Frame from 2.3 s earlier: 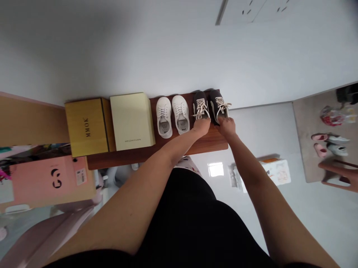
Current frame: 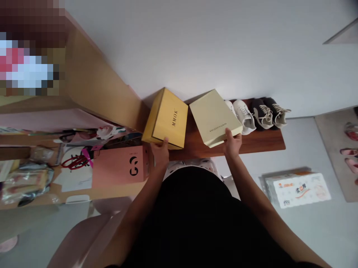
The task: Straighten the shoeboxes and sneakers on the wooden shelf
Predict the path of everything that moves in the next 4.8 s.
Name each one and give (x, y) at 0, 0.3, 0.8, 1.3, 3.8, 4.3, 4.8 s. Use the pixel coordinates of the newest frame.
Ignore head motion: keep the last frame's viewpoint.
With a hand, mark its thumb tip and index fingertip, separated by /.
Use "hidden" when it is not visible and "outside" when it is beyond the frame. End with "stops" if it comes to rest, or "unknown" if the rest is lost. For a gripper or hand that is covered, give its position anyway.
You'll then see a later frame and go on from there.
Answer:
yellow shoebox: (167, 119) (167, 120) (170, 124) (171, 120) (180, 116) stops
cream shoebox: (215, 118) (212, 119) (204, 121) (206, 118) stops
dark sneaker with cream laces: (261, 114) (261, 114) (261, 114) (261, 114) hidden (277, 106) (282, 110)
left hand: (165, 137)/(159, 137) (180, 146)/(179, 144) (176, 153)/(181, 150) (176, 151)/(181, 145) unknown
right hand: (227, 130)/(230, 129) (207, 144)/(208, 143) (201, 149)/(198, 149) (202, 145)/(199, 144) (270, 123)/(266, 123) (292, 116)/(285, 122) (289, 124)/(284, 127)

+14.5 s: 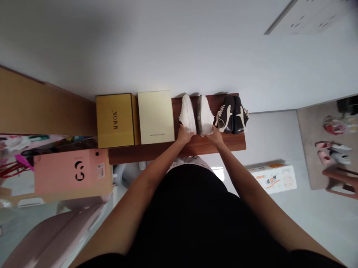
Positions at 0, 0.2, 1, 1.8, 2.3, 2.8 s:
dark sneaker with cream laces: (226, 115) (226, 115) (226, 115) (226, 115) (224, 114) (223, 108)

